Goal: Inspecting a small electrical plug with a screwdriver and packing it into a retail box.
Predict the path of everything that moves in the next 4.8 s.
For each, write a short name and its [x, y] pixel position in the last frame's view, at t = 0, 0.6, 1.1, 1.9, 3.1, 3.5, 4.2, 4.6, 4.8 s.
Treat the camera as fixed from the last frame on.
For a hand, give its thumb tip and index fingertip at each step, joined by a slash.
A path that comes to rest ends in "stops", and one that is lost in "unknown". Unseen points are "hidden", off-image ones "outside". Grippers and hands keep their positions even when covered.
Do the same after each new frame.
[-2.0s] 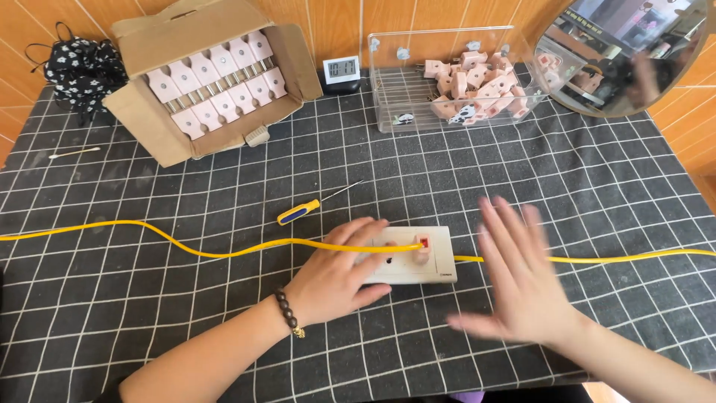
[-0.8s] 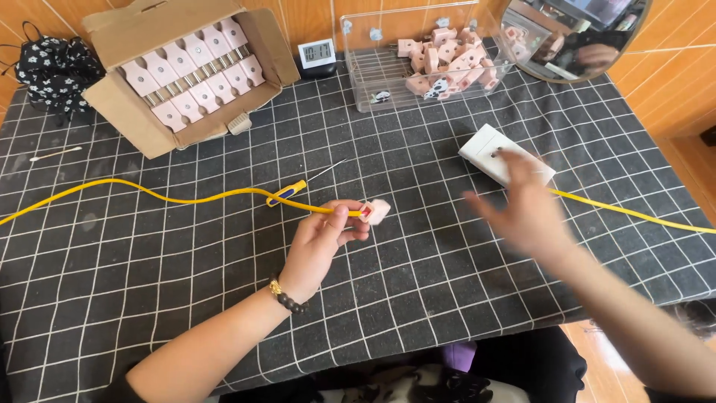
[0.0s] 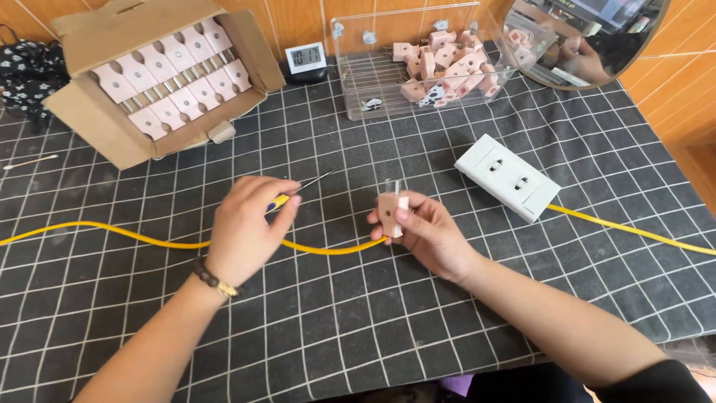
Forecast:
yellow and blue screwdriver: [291, 195] [309, 207] [323, 228] stops
left hand: [295, 205]/[299, 194] [304, 214]/[303, 193] [314, 232]/[326, 230] [319, 239]/[327, 223] [320, 233]/[325, 223] [321, 233]/[326, 219] [313, 228]/[321, 222] [314, 229]/[323, 223] [321, 238]/[330, 218]
right hand: [397, 208]/[378, 200] [404, 195]/[376, 189] [400, 201]/[376, 190] [387, 218]/[385, 197] [381, 222]/[388, 205] stops

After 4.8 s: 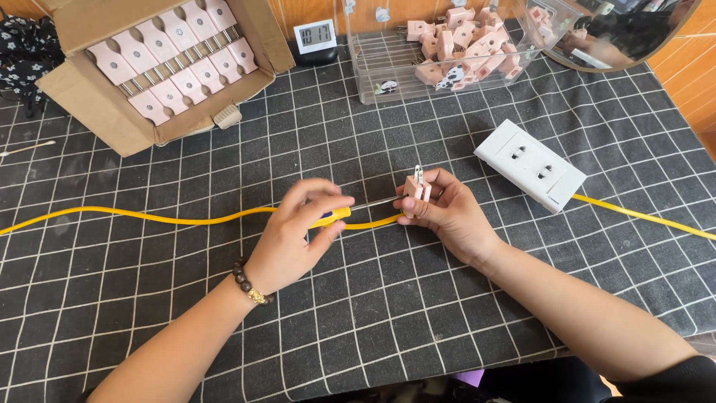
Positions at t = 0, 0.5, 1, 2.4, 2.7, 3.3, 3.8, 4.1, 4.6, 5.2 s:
yellow and blue screwdriver: [345, 212] [343, 208] [342, 208] [320, 202] [308, 191] [358, 255] [353, 238] [342, 210] stops
yellow cable with stripped end: [201, 222] [199, 221] [204, 222] [214, 253] [216, 251] [218, 252] [216, 234] stops
pink plug body: [417, 189] [417, 189] [428, 190] [449, 165] [435, 158] stops
pink plug cover half: hidden hidden [441, 193] [451, 154] [447, 138] stops
metal plug prong: hidden hidden hidden [420, 218] [421, 219] [418, 170] [420, 196] stops
left hand: [339, 220]/[349, 199] [334, 212]/[344, 199] [335, 214]/[340, 202] [336, 214]/[335, 203] [326, 202]/[324, 192] [359, 250]/[374, 248] [353, 241]/[368, 218] [342, 224]/[344, 196] [333, 210]/[344, 199] [335, 214]/[346, 204]
right hand: [400, 202]/[406, 185] [399, 201]/[404, 185] [409, 195]/[417, 185] [427, 178]/[450, 129] [419, 195]/[432, 218] [427, 174]/[409, 187] [426, 177]/[415, 182] [419, 189]/[408, 185] [421, 187]/[409, 184] [422, 184]/[414, 181]

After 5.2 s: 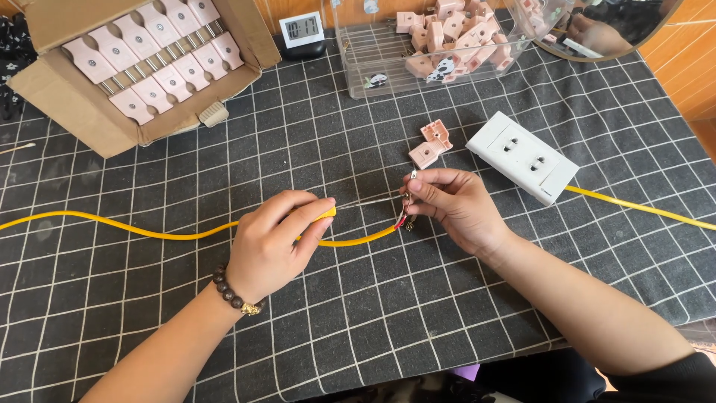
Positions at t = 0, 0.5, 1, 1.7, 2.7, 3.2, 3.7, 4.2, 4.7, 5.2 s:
yellow and blue screwdriver: [331, 210] [333, 213] [333, 206] [336, 247] [336, 297] [326, 285] [325, 282] [327, 280] [326, 280] [316, 281]
yellow cable with stripped end: [201, 235] [200, 235] [200, 233] [194, 228] [180, 172] stops
pink plug body: [424, 154] [424, 154] [424, 154] [424, 154] [424, 154] [424, 154] [424, 154] [418, 166] [411, 169] [388, 229]
metal plug prong: [409, 189] [410, 192] [411, 190] [409, 190] [368, 269] [365, 250] [365, 247] [365, 246] [365, 246] [368, 239]
left hand: [322, 214]/[333, 203] [325, 211]/[335, 199] [329, 212]/[335, 194] [335, 237]/[333, 226] [346, 262]/[368, 257] [344, 249]/[356, 244] [343, 246]/[354, 241] [345, 246]/[354, 241] [347, 246]/[354, 241] [348, 240]/[359, 234]
right hand: [412, 181]/[404, 178] [408, 188]/[408, 185] [408, 185]/[409, 183] [413, 172]/[406, 174] [373, 270]/[362, 260] [405, 249]/[396, 209] [428, 198]/[418, 170] [431, 183]/[416, 155] [408, 178]/[402, 160] [375, 244]/[369, 236]

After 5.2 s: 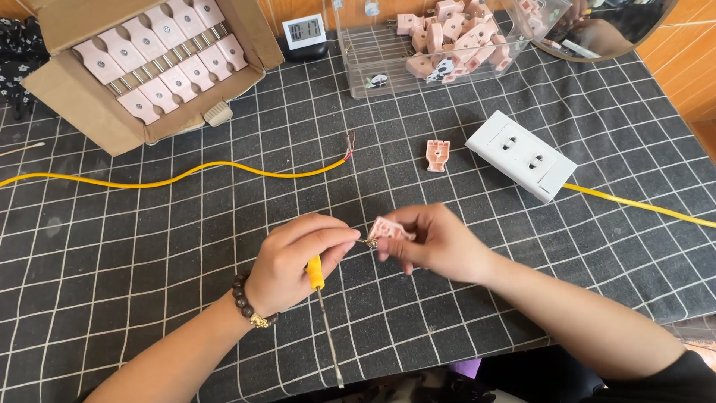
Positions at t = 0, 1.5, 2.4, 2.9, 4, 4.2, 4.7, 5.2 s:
yellow and blue screwdriver: [317, 283] [340, 210] [349, 214] [347, 216] [349, 217] [339, 205] [335, 219] [314, 250]
pink plug body: [388, 232] [413, 188] [416, 188] [414, 191] [417, 190] [417, 198] [419, 190] [394, 256]
metal plug prong: [368, 242] [397, 178] [402, 178] [399, 181] [400, 184] [404, 183] [407, 176] [380, 246]
metal plug prong: [410, 221] [410, 221] [410, 221] [410, 221] [410, 221] [410, 221] [397, 231] [384, 240]
left hand: [348, 242]/[359, 237] [331, 218]/[333, 210] [339, 228]/[352, 209] [338, 229]/[349, 215] [339, 229]/[359, 226] [332, 219]/[345, 214] [344, 225]/[344, 207] [363, 258]/[373, 247]
right hand: [376, 246]/[370, 239] [401, 192]/[398, 183] [409, 193]/[407, 178] [406, 197]/[405, 183] [409, 197]/[406, 191] [403, 194]/[398, 212] [410, 183]/[399, 209] [384, 256]/[374, 276]

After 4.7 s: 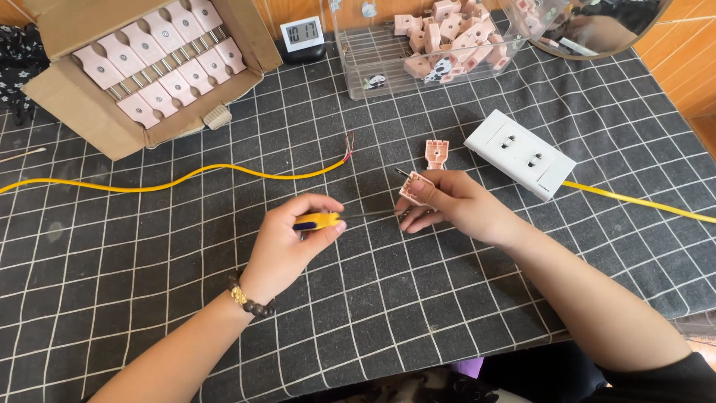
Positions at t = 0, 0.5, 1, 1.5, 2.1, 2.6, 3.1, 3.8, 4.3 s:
yellow and blue screwdriver: [335, 219] [314, 250] [301, 272] [314, 290] [314, 286] [314, 279] [331, 191] [341, 219] [344, 215]
pink plug body: [417, 189] [392, 255] [389, 222] [381, 248] [381, 252] [384, 239] [412, 187] stops
metal plug prong: [405, 175] [379, 245] [382, 206] [368, 234] [367, 236] [376, 223] [412, 170] [410, 171] [403, 175]
metal plug prong: [396, 229] [384, 238] [370, 248] [367, 249] [367, 250] [371, 233] [400, 173] stops
left hand: [344, 224]/[343, 207] [363, 257]/[372, 247] [354, 245]/[363, 237] [353, 250]/[364, 248] [350, 247]/[362, 248] [346, 235]/[362, 228] [319, 208]/[323, 187] [324, 221]/[337, 213] [337, 227]/[346, 212]
right hand: [409, 182]/[398, 208] [383, 255]/[373, 275] [384, 221]/[375, 236] [374, 251]/[371, 263] [374, 256]/[372, 266] [375, 243]/[372, 250] [403, 187]/[398, 183] [403, 190]/[400, 181] [403, 197]/[405, 183]

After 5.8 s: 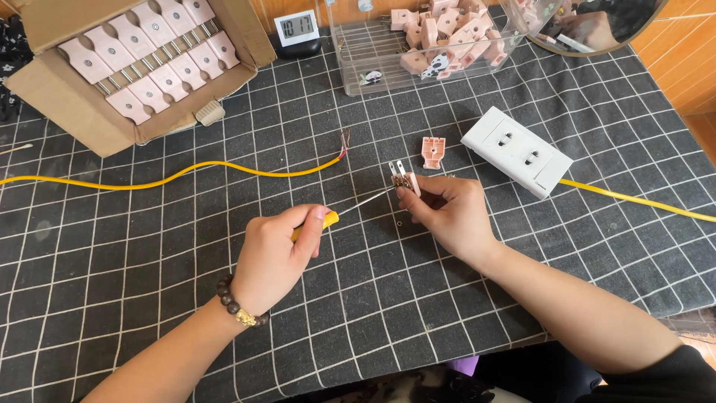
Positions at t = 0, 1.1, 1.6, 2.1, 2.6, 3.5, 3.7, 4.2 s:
yellow and blue screwdriver: [333, 217] [316, 200] stops
pink plug body: [408, 186] [410, 169] [384, 223] [398, 204] [384, 231] [382, 233] [394, 207] [385, 217]
pink plug cover half: [433, 152] [418, 153] [362, 205] [355, 234] [357, 234] [361, 244] [357, 236] [358, 238]
left hand: [318, 213]/[328, 220] [313, 209]/[314, 193] [360, 264]/[359, 231] [346, 250]/[343, 244] [347, 238]/[336, 231] [361, 262]/[361, 223] [357, 256]/[358, 214] [360, 257]/[358, 211]
right hand: [401, 191]/[403, 179] [408, 184]/[409, 176] [380, 233]/[372, 229] [395, 199]/[382, 209] [378, 228]/[366, 233] [377, 231]/[369, 241] [389, 209]/[375, 217] [382, 222]/[367, 212]

